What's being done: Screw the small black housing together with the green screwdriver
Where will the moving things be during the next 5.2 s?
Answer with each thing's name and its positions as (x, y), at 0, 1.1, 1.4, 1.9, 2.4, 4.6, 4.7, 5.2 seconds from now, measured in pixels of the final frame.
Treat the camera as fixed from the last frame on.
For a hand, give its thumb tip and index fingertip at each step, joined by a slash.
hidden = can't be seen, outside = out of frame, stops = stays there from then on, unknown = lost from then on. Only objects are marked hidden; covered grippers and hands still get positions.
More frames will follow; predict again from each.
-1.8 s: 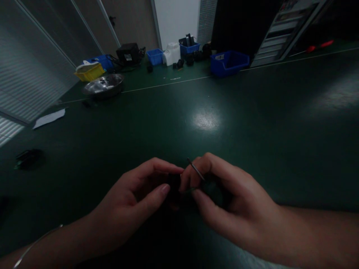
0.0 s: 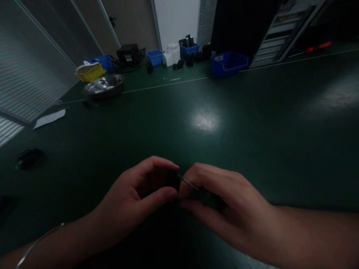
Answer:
green screwdriver: (205, 196) (202, 192) (204, 195) (205, 192) (205, 192) (229, 213) (224, 205) (191, 180)
small black housing: (170, 182) (166, 192) (166, 196) (168, 190) (169, 188) (107, 181) (150, 174) (163, 171)
left hand: (179, 189)/(180, 171) (174, 202)/(188, 191) (173, 207)/(187, 197) (177, 203)/(187, 189) (181, 207)/(184, 185) (116, 181)/(130, 166) (143, 173)/(158, 165) (166, 170)/(171, 162)
right hand: (185, 204)/(180, 204) (187, 200)/(188, 201) (189, 206)/(188, 203) (191, 200)/(189, 203) (189, 200)/(187, 203) (210, 225)/(201, 218) (209, 205)/(199, 196) (166, 182)/(157, 168)

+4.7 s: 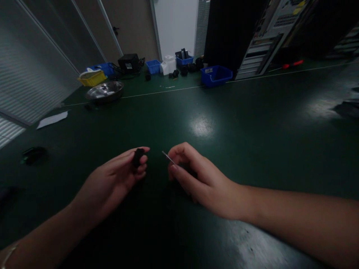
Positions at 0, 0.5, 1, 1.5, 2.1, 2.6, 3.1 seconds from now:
green screwdriver: (181, 169) (166, 159) (161, 160) (159, 165) (162, 162) (159, 159) (160, 157)
small black housing: (137, 157) (147, 155) (145, 156) (143, 160) (144, 158) stops
left hand: (133, 157)/(144, 150) (150, 155)/(154, 149) (150, 160)/(150, 150) (149, 163)/(150, 154) (150, 163)/(151, 154) (151, 162)/(153, 151) (150, 160)/(153, 150)
right hand: (171, 169)/(166, 164) (148, 162)/(143, 153) (155, 165)/(145, 158) (157, 172)/(143, 164) (157, 169)/(149, 165) (158, 170)/(145, 154) (158, 168)/(144, 150)

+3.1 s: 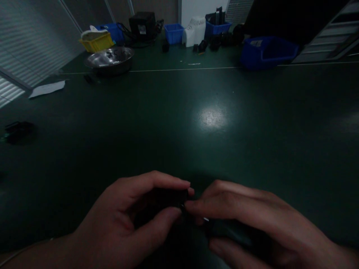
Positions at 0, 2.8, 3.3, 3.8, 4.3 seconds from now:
green screwdriver: (223, 228) (212, 229) (216, 227) (211, 237) (211, 231)
small black housing: (174, 198) (167, 200) (165, 196) (164, 209) (165, 201)
left hand: (182, 207)/(193, 189) (176, 212)/(188, 192) (174, 207)/(185, 186) (175, 223)/(190, 203) (178, 215)/(184, 189)
right hand: (203, 238)/(184, 208) (202, 239)/(192, 221) (202, 250)/(190, 232) (184, 263)/(174, 223) (199, 239)/(189, 225)

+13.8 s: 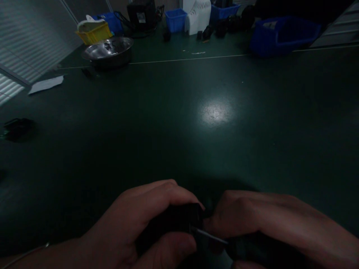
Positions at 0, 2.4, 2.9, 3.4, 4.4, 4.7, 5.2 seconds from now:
green screwdriver: (237, 247) hidden hidden (237, 248) (227, 248) (231, 248) (238, 248)
small black housing: (183, 218) (184, 222) (183, 221) (183, 219) (186, 228) (187, 233) (186, 218)
left hand: (200, 248)/(213, 221) (190, 245)/(204, 215) (190, 252)/(204, 216) (193, 245)/(205, 215) (189, 263)/(200, 222) (189, 262)/(203, 232) (195, 247)/(211, 213)

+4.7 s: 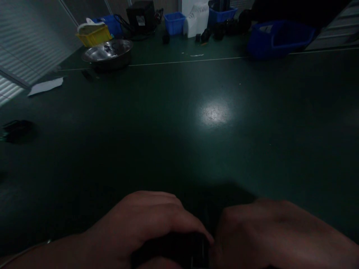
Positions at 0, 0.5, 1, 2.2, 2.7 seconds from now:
green screwdriver: outside outside (241, 267) (241, 266) (238, 258)
small black housing: (185, 248) (185, 233) (183, 223) (183, 209) (180, 210)
left hand: outside/(203, 246) (194, 268)/(211, 227) (183, 250)/(206, 214) (182, 216)/(193, 192) (184, 220)/(189, 199)

